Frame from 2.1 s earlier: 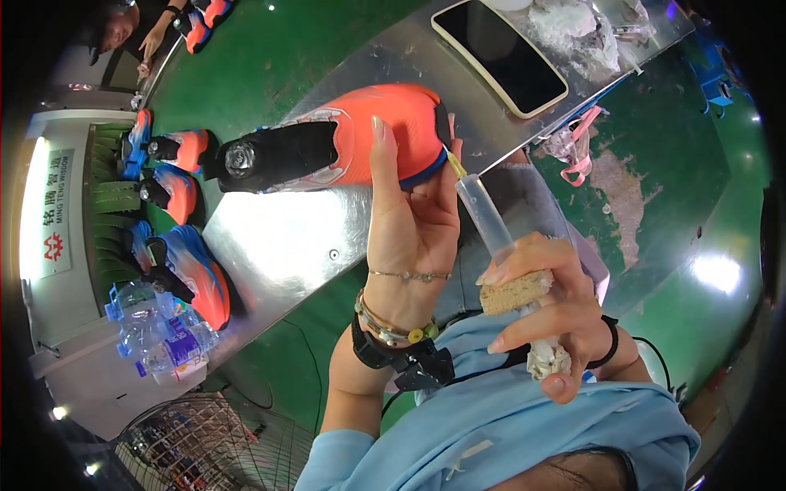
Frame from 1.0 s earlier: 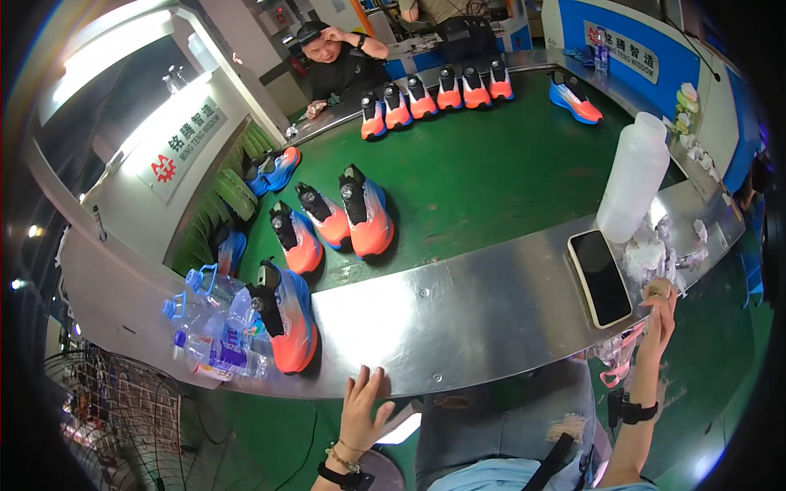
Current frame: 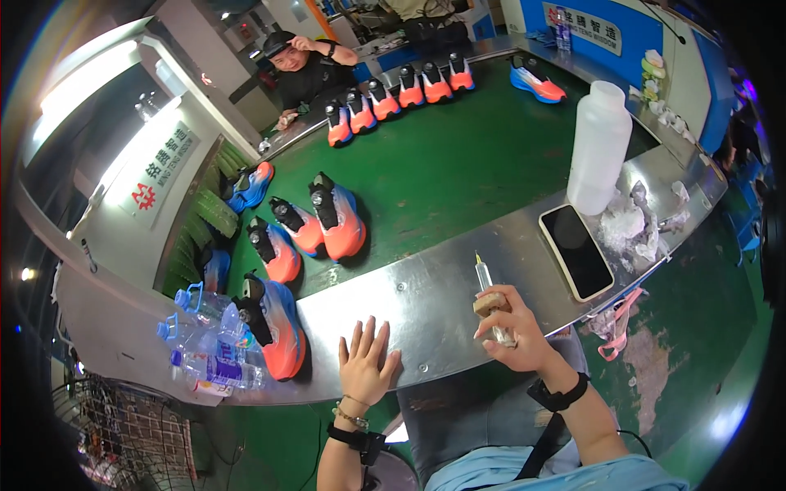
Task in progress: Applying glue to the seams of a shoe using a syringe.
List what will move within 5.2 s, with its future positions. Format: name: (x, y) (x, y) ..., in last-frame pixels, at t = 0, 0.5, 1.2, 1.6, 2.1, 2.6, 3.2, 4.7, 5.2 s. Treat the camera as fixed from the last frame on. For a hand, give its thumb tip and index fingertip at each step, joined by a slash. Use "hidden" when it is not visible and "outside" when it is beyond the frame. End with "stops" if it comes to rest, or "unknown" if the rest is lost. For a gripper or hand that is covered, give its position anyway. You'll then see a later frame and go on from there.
left hand: (398, 354)/(387, 325) (399, 354)/(387, 329) (388, 356)/(384, 344) (367, 346)/(365, 347) (368, 351)/(363, 351) (370, 349)/(367, 347) (371, 352)/(367, 346) (371, 361)/(373, 359) (377, 359)/(378, 357)
right hand: (484, 343)/(483, 336) (488, 344)/(487, 335) (481, 360)/(485, 347) (478, 351)/(483, 338) (478, 348)/(483, 338) (476, 352)/(483, 339) (469, 358)/(476, 345) (473, 365)/(480, 347) (474, 363)/(482, 347)

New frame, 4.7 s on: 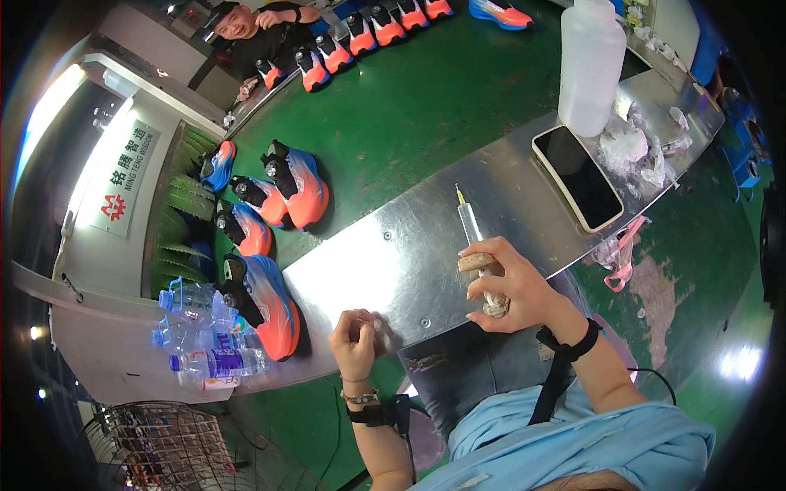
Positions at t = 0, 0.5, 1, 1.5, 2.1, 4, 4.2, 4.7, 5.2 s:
glue syringe with sponge block: (476, 252) (479, 249) (478, 250) (480, 255) (572, 238) (635, 200) (575, 241) (592, 322) (552, 297)
orange and blue sneaker: hidden hidden hidden (479, 1) (479, 1) (358, 347) (361, 330) (388, 302) (384, 272)
left hand: (367, 324)/(369, 321) (372, 321)/(373, 319) (378, 316)/(376, 313) (384, 315)/(381, 316) (401, 262)/(398, 258) (306, 396)/(313, 378) (262, 349)/(264, 328) (422, 364)/(354, 234) (399, 331)/(347, 188)
right hand: (476, 315)/(481, 295) (476, 313)/(483, 294) (479, 314)/(481, 296) (483, 319)/(484, 300) (557, 311)/(561, 288) (640, 233)/(621, 227) (656, 318)/(604, 302) (720, 320)/(644, 414) (688, 324)/(627, 381)

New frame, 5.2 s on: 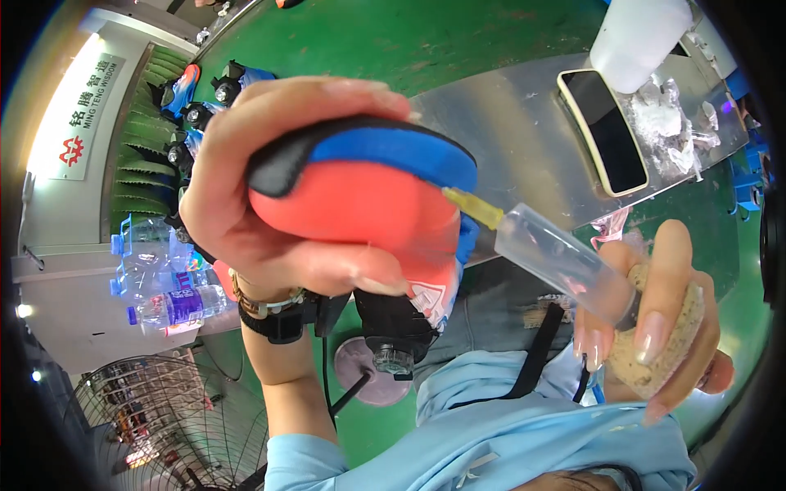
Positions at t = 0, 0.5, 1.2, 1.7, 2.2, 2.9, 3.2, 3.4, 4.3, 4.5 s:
glue syringe with sponge block: (596, 282) (520, 240) (523, 261) (498, 237) (498, 257) (582, 334) (615, 327) (617, 324) (557, 288) (557, 292)
orange and blue sneaker: (368, 209) (339, 190) (341, 200) (330, 206) (388, 264) (420, 263) (456, 235) (461, 228) (440, 155) (441, 156)
left hand: (396, 329)/(323, 75) (234, 144)/(249, 67) (239, 102)/(256, 90) (241, 211)/(254, 214) (385, 353)/(389, 315) (454, 332)/(469, 271) (481, 274)/(492, 210) (488, 252)/(504, 187) (483, 154)/(503, 157) (486, 157)/(502, 157)
right hand: (733, 372)/(658, 411) (658, 295)/(587, 332) (610, 301)/(550, 325) (545, 282)/(513, 292) (585, 271)/(521, 307) (685, 394)/(620, 424) (690, 413)/(643, 422) (665, 437)/(630, 425) (560, 432)/(556, 372) (556, 420)/(560, 364)

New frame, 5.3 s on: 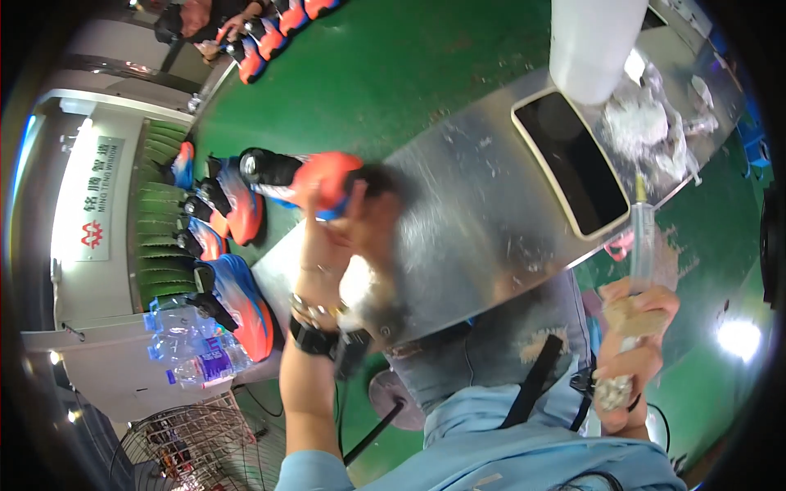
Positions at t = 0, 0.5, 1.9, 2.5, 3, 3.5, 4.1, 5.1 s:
glue syringe with sponge block: (639, 282) (681, 218) (691, 225) (693, 239) (533, 454) (509, 419) (450, 343) (460, 332)
orange and blue sneaker: (305, 180) (237, 175) stops
orange and blue sneaker: hidden outside (419, 192) (313, 380) (287, 438) (277, 387) (289, 304) (325, 285)
left hand: (311, 187)/(355, 183) (396, 59)/(412, 62) outside (262, 334)/(225, 289) (363, 431)/(256, 354) (345, 451)/(235, 304) (209, 329)/(181, 238) (231, 231)/(238, 211)
right hand: (604, 429)/(602, 373) (675, 276)/(662, 252) (671, 277)/(664, 259) (688, 266)/(655, 259) unknown

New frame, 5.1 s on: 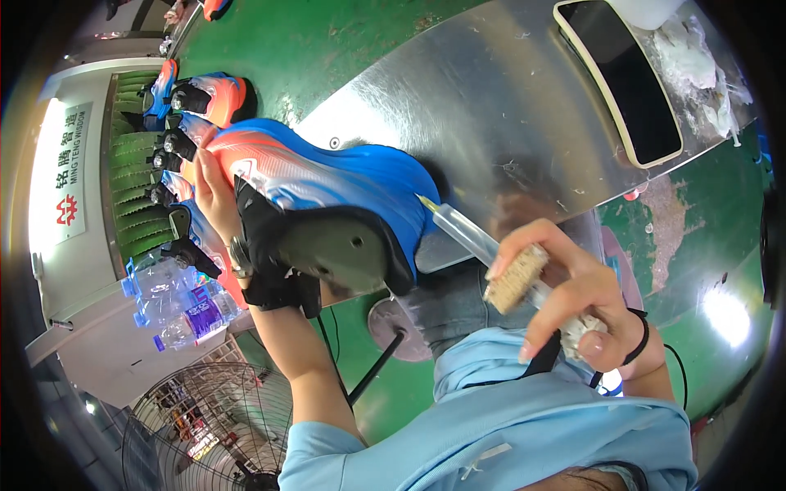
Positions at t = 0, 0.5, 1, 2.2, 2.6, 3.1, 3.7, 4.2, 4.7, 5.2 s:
glue syringe with sponge block: (506, 268) (467, 260) (482, 313) (610, 327) (581, 317) (615, 288) (733, 172) (715, 161) (730, 168) (712, 151)
orange and blue sneaker: (319, 209) (346, 218) (388, 246) (410, 173) (404, 147) (382, 109) (224, 82) stops
orange and blue sneaker: hidden hidden hidden hidden hidden hidden hidden hidden outside (343, 284)
left hand: (203, 157)/(212, 134) (282, 307)/(302, 294) (386, 341)/(405, 300) (489, 181)/(517, 118) (488, 139)/(505, 129) (449, 96)/(476, 99) outside unknown
right hand: (574, 353)/(529, 351) (503, 343)/(485, 335) (554, 364)/(503, 376) outside/(572, 448) (576, 466)/(553, 416) (583, 438)/(576, 389) (744, 230)/(714, 212) (750, 222)/(717, 213) (741, 253)/(717, 221) (720, 180)/(693, 171)

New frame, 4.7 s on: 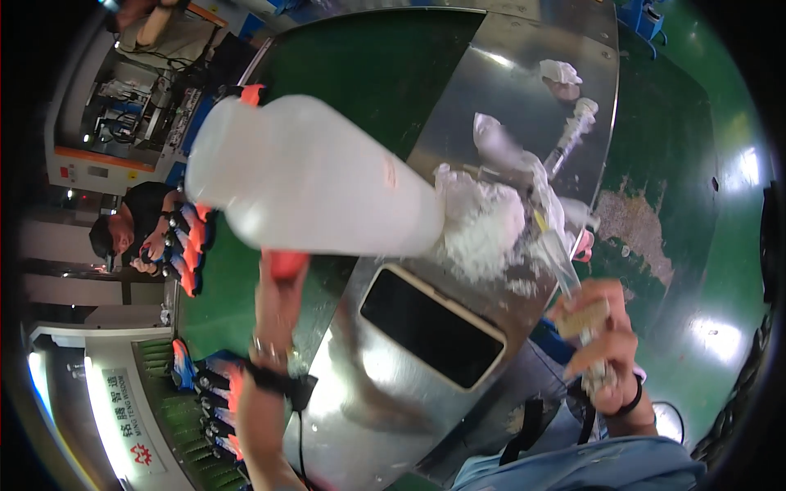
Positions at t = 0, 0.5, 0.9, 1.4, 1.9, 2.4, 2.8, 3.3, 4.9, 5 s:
glue syringe with sponge block: (575, 301) (527, 330) outside outside outside (392, 483) (412, 483) (406, 477) outside outside
orange and blue sneaker: (285, 260) (364, 481) outside outside outside (297, 474) (314, 457) (328, 423) (363, 446) (363, 445)
left hand: (263, 251)/(275, 240) outside outside/(247, 490) outside outside/(225, 466) (235, 490)/(201, 457) (214, 456)/(198, 435) (256, 420)/(247, 416) (391, 482)/(399, 419) (390, 480)/(399, 416)
right hand: (595, 397)/(567, 373) (541, 356)/(526, 348) outside outside outside outside outside outside outside outside

